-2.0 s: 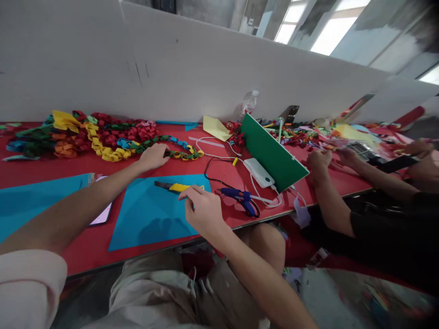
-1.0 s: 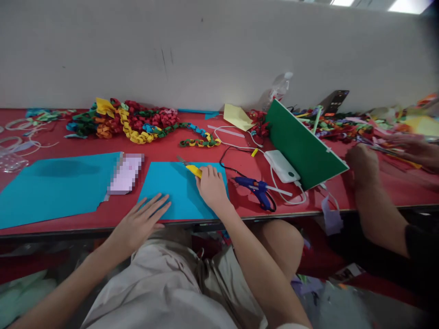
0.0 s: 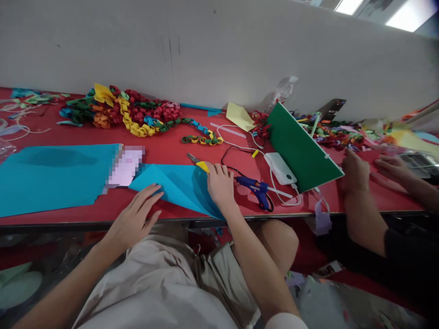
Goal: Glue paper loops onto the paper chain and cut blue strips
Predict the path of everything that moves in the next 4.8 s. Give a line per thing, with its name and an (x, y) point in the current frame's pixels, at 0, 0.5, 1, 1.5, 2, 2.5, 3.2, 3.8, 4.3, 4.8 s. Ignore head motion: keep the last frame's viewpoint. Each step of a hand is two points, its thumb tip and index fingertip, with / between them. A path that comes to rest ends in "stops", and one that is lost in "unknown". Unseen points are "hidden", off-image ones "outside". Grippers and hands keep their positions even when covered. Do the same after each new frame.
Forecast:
large blue paper sheet: (180, 187) (185, 189) (186, 187) (189, 193) stops
left hand: (157, 210)/(164, 192) (167, 211)/(178, 194) (173, 200)/(181, 180) (172, 208)/(179, 187) (162, 204)/(168, 183) (162, 205)/(169, 184) (157, 202)/(162, 182) (157, 203)/(163, 181) stops
right hand: (209, 174)/(206, 163) (214, 168)/(209, 160) (201, 186)/(193, 167) (205, 190)/(188, 181) (207, 197)/(191, 192) (209, 168)/(205, 161) (192, 195)/(184, 188) (199, 195)/(187, 189) (202, 196)/(192, 191) (203, 195)/(194, 188)

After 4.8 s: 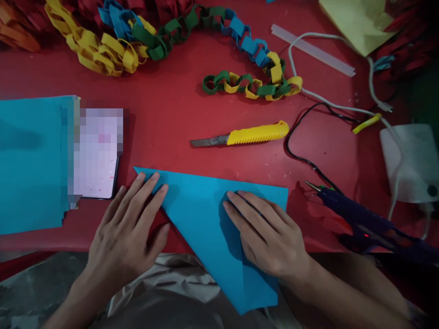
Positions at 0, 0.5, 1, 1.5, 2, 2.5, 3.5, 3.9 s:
large blue paper sheet: (221, 227) (222, 226) (223, 225) (223, 223) (224, 224) (229, 228) (225, 233) outside
left hand: (164, 221)/(167, 187) (165, 221)/(164, 190) (165, 220)/(164, 191) (164, 221)/(160, 185) (164, 221)/(159, 186) (161, 226)/(165, 199) (164, 242)/(176, 228) outside
right hand: (242, 223)/(225, 206) (244, 222)/(225, 205) (244, 223)/(227, 204) (246, 223)/(228, 204) (245, 221)/(227, 203) (246, 220)/(227, 206) (256, 224)/(229, 218) unknown

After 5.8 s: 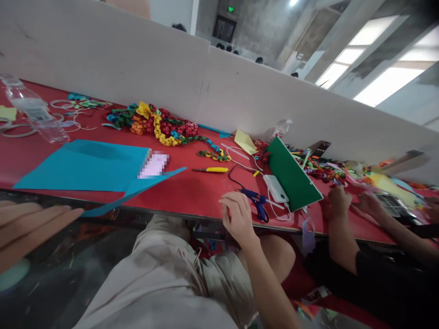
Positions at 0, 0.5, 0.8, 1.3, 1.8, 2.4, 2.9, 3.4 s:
yellow utility knife: (211, 170) (211, 170) (211, 170) (213, 169) (215, 169) (216, 190) stops
large blue paper sheet: hidden (151, 214) (185, 196) (187, 189) (185, 184) (188, 181) stops
right hand: (221, 204)/(216, 200) (173, 218)/(170, 214) (199, 209)/(195, 206) (215, 170)/(210, 163) (219, 174)/(213, 162) (222, 191)/(214, 181) stops

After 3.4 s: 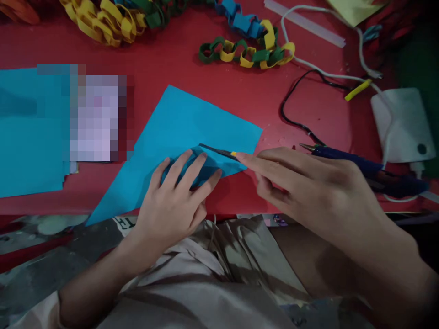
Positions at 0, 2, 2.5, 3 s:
large blue paper sheet: (178, 142) (184, 145) (180, 198) (222, 164)
left hand: (200, 196)/(220, 172) (205, 198)/(228, 174) (172, 245)/(209, 228) (168, 168)/(192, 171)

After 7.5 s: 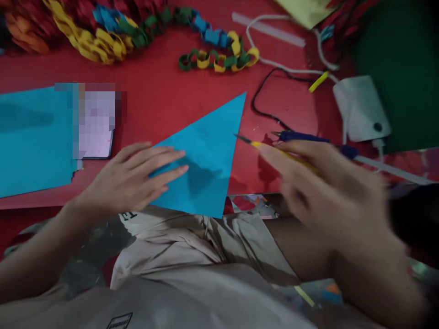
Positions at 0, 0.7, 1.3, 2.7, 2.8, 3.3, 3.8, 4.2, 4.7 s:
yellow utility knife: (270, 151) (201, 145) (246, 184) (164, 143) stops
small blue paper rectangle: hidden (136, 211) (182, 151) (216, 144) (219, 140) (214, 143) (218, 155) (223, 156) (241, 137)
left hand: (169, 189)/(192, 172) (129, 190)/(138, 183) (179, 143)/(162, 111) (116, 102)/(74, 68) (146, 109)/(137, 75) (26, 84)/(43, 93) (120, 113)/(83, 90) (116, 110)/(70, 78) (239, 138)/(227, 122)
right hand: (225, 175)/(210, 158) (204, 153)/(188, 136) (235, 162)/(212, 106) (238, 140)/(229, 133) (235, 136)/(227, 129) (224, 137)/(221, 128) (226, 153)/(223, 139) (234, 156)/(230, 145) (249, 138)/(246, 129)

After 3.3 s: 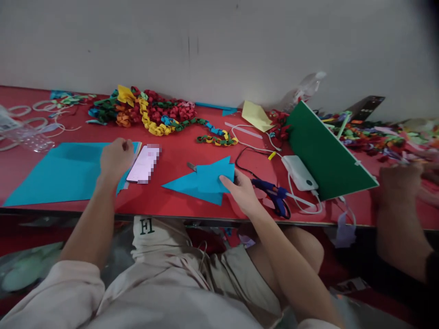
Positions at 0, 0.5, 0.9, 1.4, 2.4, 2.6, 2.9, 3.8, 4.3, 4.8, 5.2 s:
yellow utility knife: (195, 169) (195, 169) (195, 169) (195, 169) (195, 169) (195, 169) (195, 169) (195, 169) (195, 169) (207, 173) (222, 178)
small blue paper rectangle: (215, 178) (217, 185) (220, 184) (229, 176) (225, 177) (225, 177) (226, 178) (194, 213) (194, 215) (186, 187) (181, 185)
left hand: (131, 142)/(130, 145) (161, 159)/(145, 145) (162, 157)/(146, 140) (227, 174)/(222, 169) (219, 174)/(210, 176) (219, 172)/(210, 176) (220, 171)/(213, 176) (200, 202)/(198, 204) (189, 204)/(187, 207) (186, 184)/(188, 172) (171, 201)/(177, 197)
right hand: (220, 175)/(219, 172) (221, 182)/(220, 177) (224, 183)/(224, 180) (232, 176)/(232, 174) (230, 177)/(227, 176) (229, 177)/(227, 175) (230, 177)/(229, 175) (203, 204)/(202, 208) (206, 207)/(206, 213) (212, 176)/(211, 171) (238, 181)/(227, 175)

